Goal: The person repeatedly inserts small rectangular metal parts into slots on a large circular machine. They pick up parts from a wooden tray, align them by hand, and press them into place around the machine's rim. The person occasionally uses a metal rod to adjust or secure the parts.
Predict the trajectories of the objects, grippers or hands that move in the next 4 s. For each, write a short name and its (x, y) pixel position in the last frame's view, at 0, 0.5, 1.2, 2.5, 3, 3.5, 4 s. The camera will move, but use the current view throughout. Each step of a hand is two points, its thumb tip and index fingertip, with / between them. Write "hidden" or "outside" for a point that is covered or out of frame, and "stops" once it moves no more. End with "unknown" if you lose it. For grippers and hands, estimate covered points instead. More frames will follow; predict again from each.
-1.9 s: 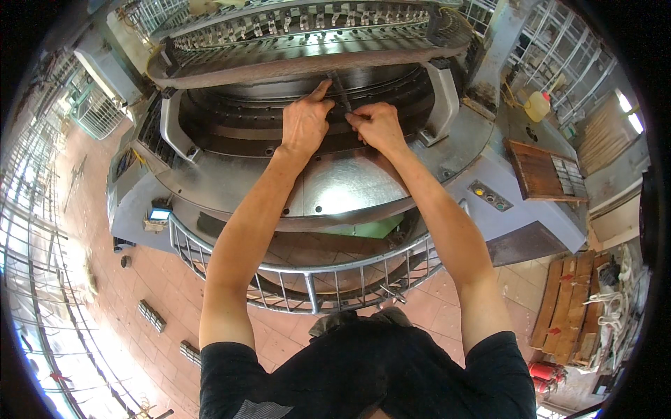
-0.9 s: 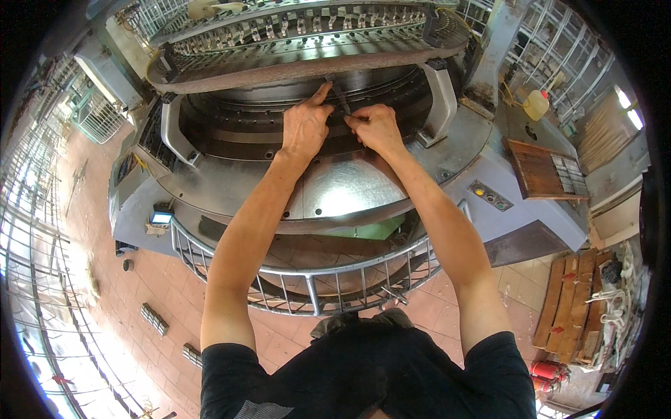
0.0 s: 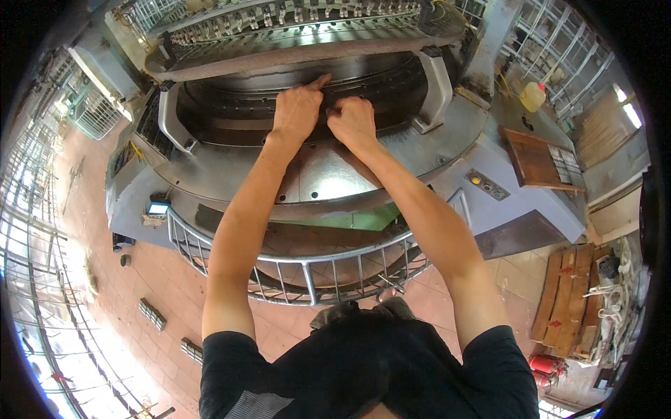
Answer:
thin bundle of metal needles: (330, 103) (332, 93) (333, 96) (311, 117) (311, 114) (303, 101) (342, 84)
left hand: (307, 105)/(326, 82) (307, 99)/(324, 70) (304, 105)/(320, 89) (318, 99)/(323, 94) (310, 94)/(316, 89) (295, 88)/(296, 84) (330, 92)/(328, 85)
right hand: (334, 111)/(337, 114) (329, 108)/(337, 107) (332, 109)/(339, 105) (320, 80)/(340, 85) (324, 77)/(319, 76) (310, 105)/(317, 115) (350, 105)/(353, 111)

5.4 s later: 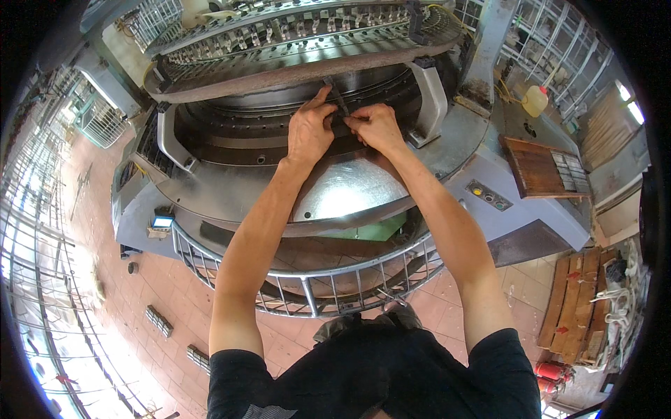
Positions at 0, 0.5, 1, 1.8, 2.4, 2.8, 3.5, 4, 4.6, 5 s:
left hand: (326, 119)/(334, 108) (327, 119)/(334, 110) (325, 121)/(334, 111) (316, 120)/(327, 99) (312, 107)/(316, 104) (310, 113)/(316, 107) (311, 119)/(320, 113) (310, 120)/(315, 116) (306, 120)/(314, 113) (302, 134)/(309, 128)
right hand: (347, 119)/(352, 123) (347, 120)/(351, 121) (348, 120)/(351, 122) (339, 120)/(342, 119) (334, 98)/(333, 97) (327, 96)/(343, 95) (327, 94)/(334, 100) (328, 90)/(322, 90) (327, 81)/(326, 80) (338, 81)/(336, 83)

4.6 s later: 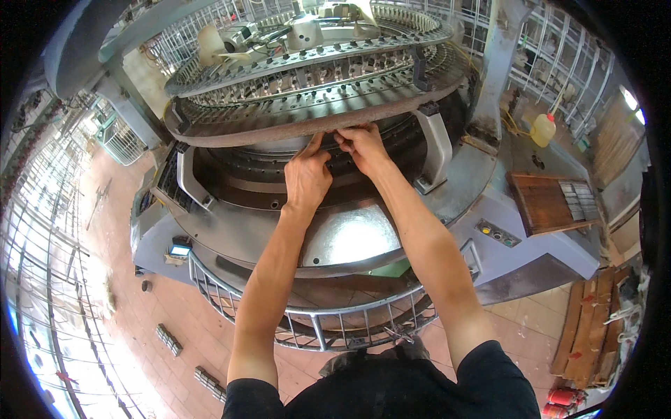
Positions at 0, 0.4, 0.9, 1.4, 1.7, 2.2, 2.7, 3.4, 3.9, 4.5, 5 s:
left hand: (317, 165)/(325, 158) (314, 179)/(321, 173) (317, 165)/(324, 154) (298, 166)/(304, 148) (292, 163)/(298, 147) (315, 161)/(321, 148) (311, 168)/(316, 153) (324, 172)/(329, 158) (243, 220)/(248, 206) (241, 222)/(244, 212) (238, 215)/(243, 200)
right hand: (338, 126)/(337, 126) (348, 126)/(346, 128) (340, 166)/(342, 164) (334, 174)/(336, 173) (324, 180)/(325, 177) (329, 187)/(333, 186) (328, 188)/(328, 186) (330, 187)/(331, 182) (309, 165)/(306, 158) (303, 146)/(302, 143) (287, 230)/(292, 220)

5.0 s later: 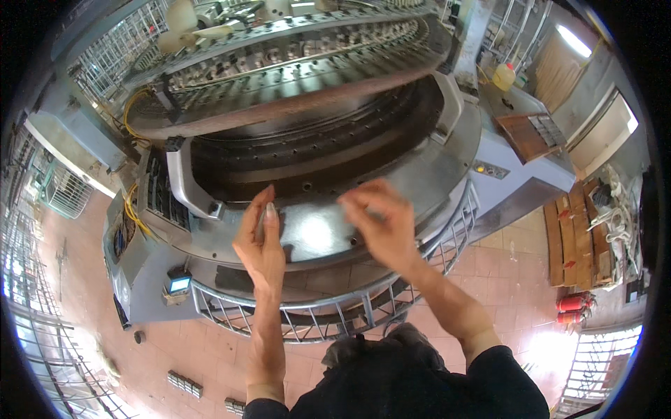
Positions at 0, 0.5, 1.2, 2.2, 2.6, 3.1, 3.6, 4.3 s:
thick stack of metal needles: hidden hidden (554, 135) (554, 135) (553, 136) (560, 128) (559, 120) (568, 149)
left hand: (279, 209)/(274, 190) (518, 214)/(499, 182) (557, 169)/(556, 153) (536, 136)/(535, 123) (537, 137)/(536, 123) (544, 123)/(545, 130) (546, 124)/(545, 121) (560, 161)/(557, 156)
right hand: (346, 207)/(346, 196) (490, 216)/(510, 183) (563, 161)/(563, 157) (551, 146)/(551, 145) (549, 144)/(549, 144) (552, 141)/(551, 143) (549, 149)/(550, 142) (555, 144)/(549, 125)

